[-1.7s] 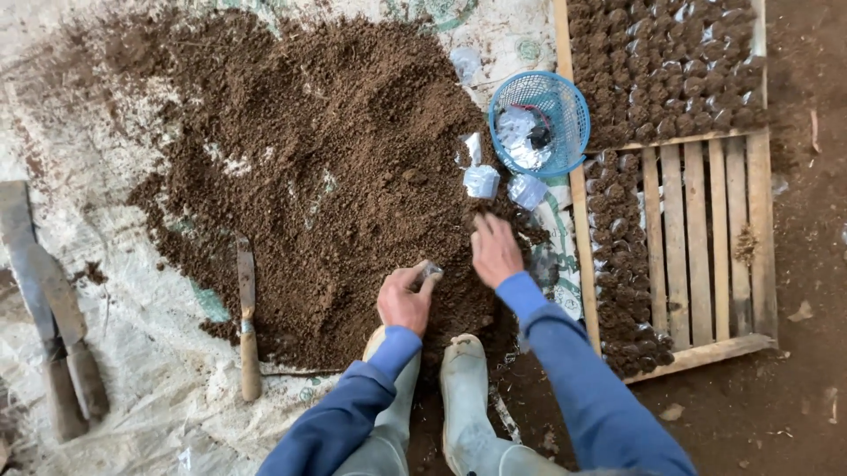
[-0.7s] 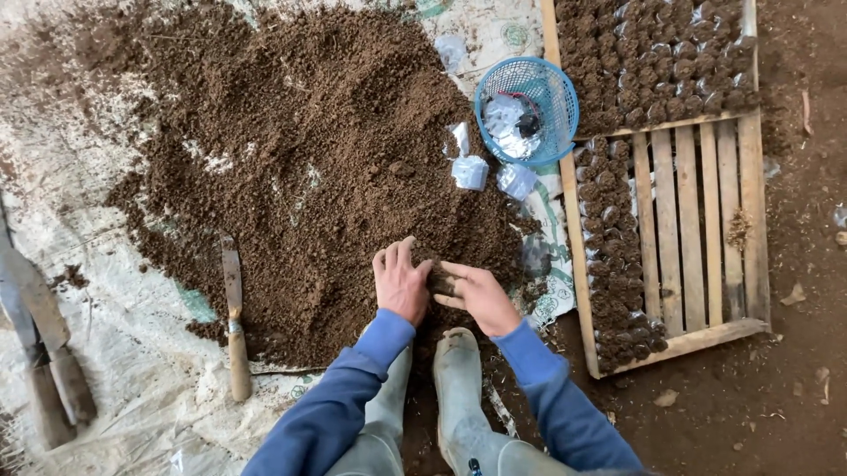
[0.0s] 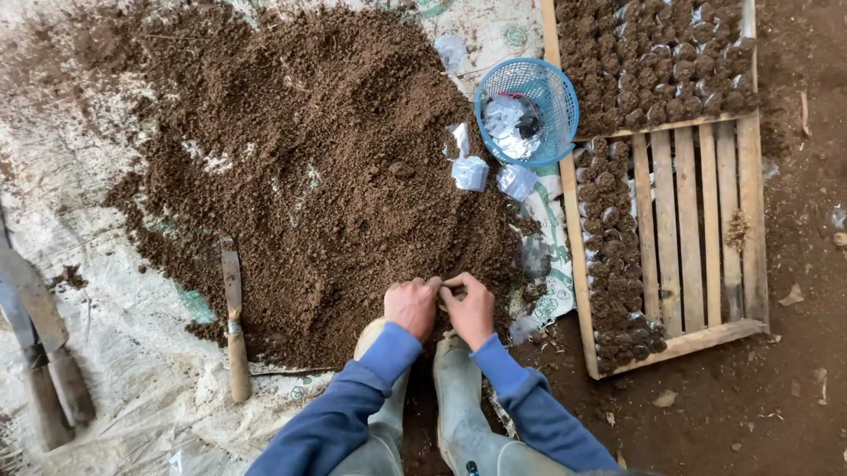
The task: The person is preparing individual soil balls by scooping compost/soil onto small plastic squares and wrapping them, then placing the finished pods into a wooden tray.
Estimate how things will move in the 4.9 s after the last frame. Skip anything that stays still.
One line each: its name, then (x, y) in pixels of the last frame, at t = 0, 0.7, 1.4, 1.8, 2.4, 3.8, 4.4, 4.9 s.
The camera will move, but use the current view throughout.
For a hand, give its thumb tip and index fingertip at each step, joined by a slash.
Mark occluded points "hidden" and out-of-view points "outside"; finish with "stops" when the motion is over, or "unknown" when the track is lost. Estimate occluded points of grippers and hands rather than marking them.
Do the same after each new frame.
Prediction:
small plastic seedling bag: (439, 288) (428, 280) (435, 275) (441, 274) (449, 266) (433, 287) (444, 290) (435, 289)
left hand: (431, 289)/(433, 290) (425, 266)/(427, 255) (418, 278)/(431, 263) (433, 290)/(435, 272) (424, 258)/(419, 250) (424, 256)/(438, 283) (439, 266)/(451, 292) (426, 263)/(442, 290)
right hand: (448, 290)/(447, 286) (439, 301)/(434, 285) (440, 281)/(448, 264) (446, 274)/(450, 267) (462, 271)/(462, 265) (465, 298)/(444, 273) (453, 276)/(449, 275) (454, 297)/(454, 293)

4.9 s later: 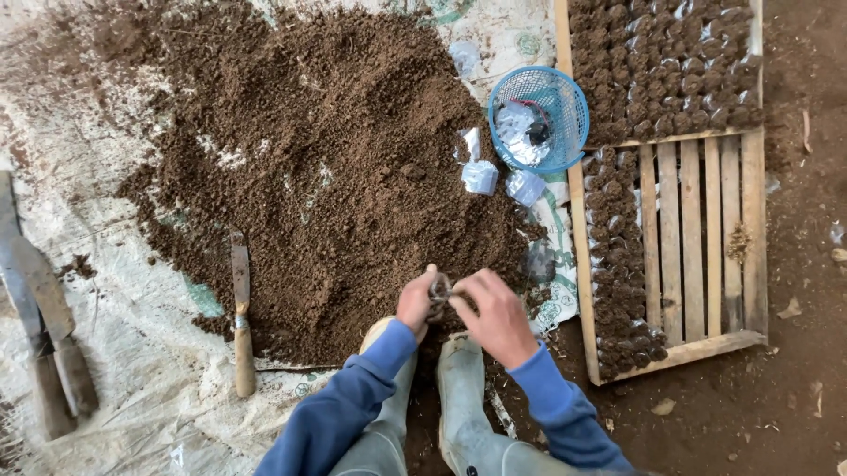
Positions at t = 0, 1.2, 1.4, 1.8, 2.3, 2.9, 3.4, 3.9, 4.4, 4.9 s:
right hand: (458, 296)/(459, 293) (449, 283)/(448, 273) (449, 284)/(448, 272) (448, 286)/(447, 275) (451, 290)/(445, 284) (461, 277)/(457, 271) (451, 315)/(454, 298) (450, 288)/(448, 279) (449, 283)/(441, 267) (447, 297)/(442, 290)

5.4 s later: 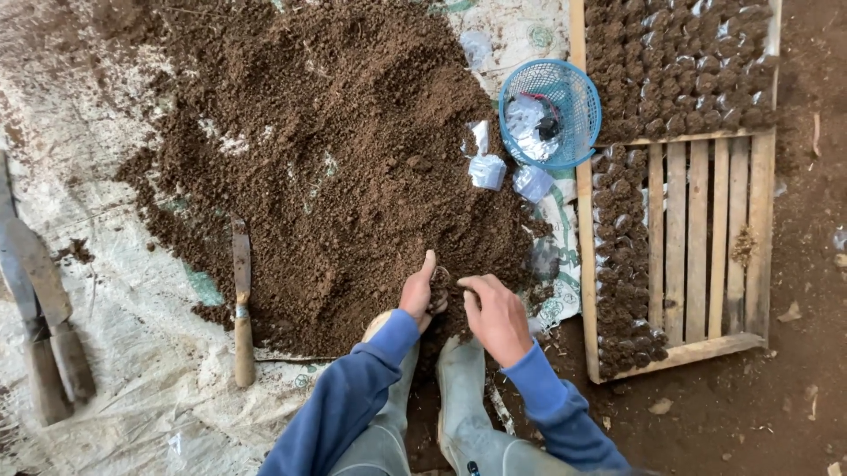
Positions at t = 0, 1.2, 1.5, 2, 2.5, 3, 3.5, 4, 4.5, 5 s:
small plastic seedling bag: (439, 283) (438, 281) (438, 281) (439, 283) (435, 280) (440, 283) (444, 281) (475, 282) (673, 308) (684, 319)
left hand: (428, 251)/(443, 287) (423, 253)/(442, 285) (424, 253)/(436, 286) (430, 255)/(443, 282) (418, 246)/(434, 284) (427, 251)/(441, 281) (429, 255)/(447, 276) (458, 256)/(477, 284) (455, 260)/(482, 272) (457, 260)/(481, 272)
right hand: (470, 291)/(463, 282) (456, 281)/(450, 265) (468, 291)/(447, 279) (461, 303)/(442, 291) (451, 320)/(453, 304) (459, 286)/(453, 273) (448, 294)/(451, 264) (477, 289)/(482, 267) (654, 302)/(675, 293) (667, 316)/(685, 310)

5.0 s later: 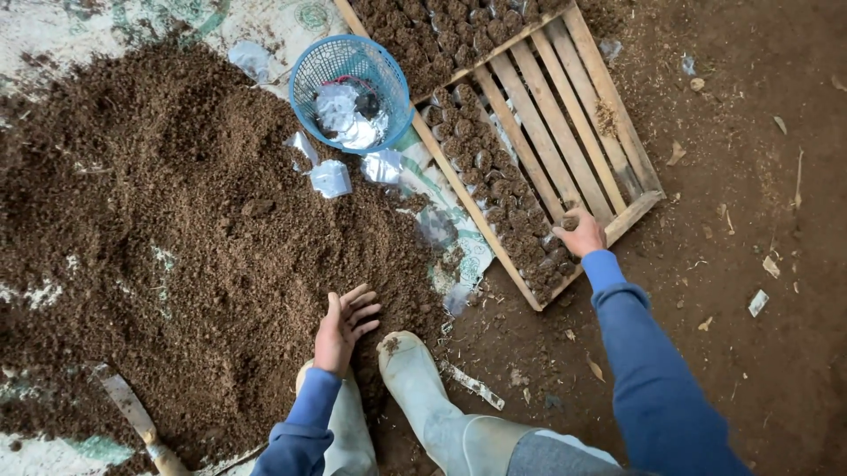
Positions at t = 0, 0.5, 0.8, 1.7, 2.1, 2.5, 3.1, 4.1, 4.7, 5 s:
small plastic seedling bag: (569, 223) (571, 222) (571, 217) (535, 247) stops
stack of flat clear plastic bags: (435, 229) (435, 229) (435, 229) (423, 251) (394, 282) (430, 247) (398, 280) (367, 262) (388, 244) (388, 244)
small plastic seedling bag: hidden hidden hidden hidden (372, 298) (369, 300) (360, 291) (354, 297) stops
left hand: (328, 292)/(364, 285) (333, 288)/(366, 283) (367, 299)/(370, 286) (371, 310)/(365, 290) (360, 302)/(359, 297) (356, 302)/(355, 298) (348, 299)/(346, 298) (350, 305)/(350, 301) stops
right hand: (555, 228)/(567, 215) (560, 223)/(564, 218) (560, 213)/(570, 207) (414, 256)/(429, 242) (394, 288)/(394, 283) (417, 255)/(439, 222) (406, 271)/(402, 256) (373, 265)/(384, 246) (348, 297)/(354, 283) (368, 293)/(363, 287)

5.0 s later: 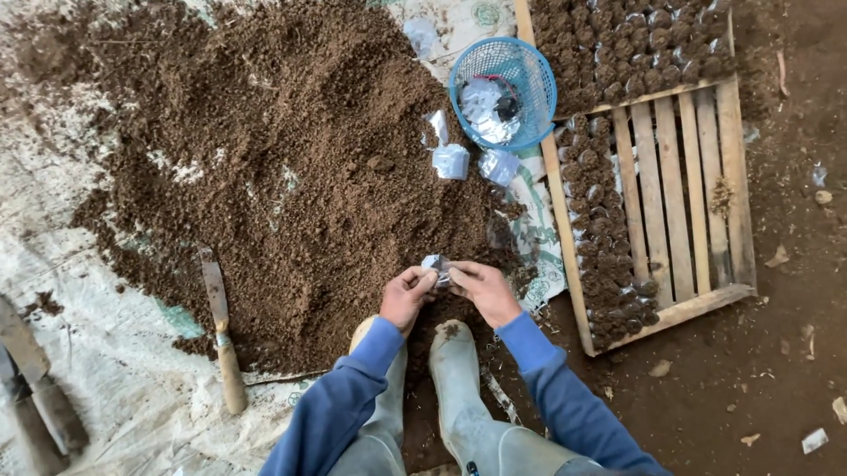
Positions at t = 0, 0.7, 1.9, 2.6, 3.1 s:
left hand: (436, 276)/(433, 275) (441, 278)/(440, 275) (450, 278)/(440, 283) (446, 288)/(453, 273) (425, 273)/(421, 269)
right hand: (453, 272)/(448, 265) (447, 276)/(448, 261) (452, 277)/(451, 275) (461, 270)/(462, 264) (428, 296)/(427, 291)

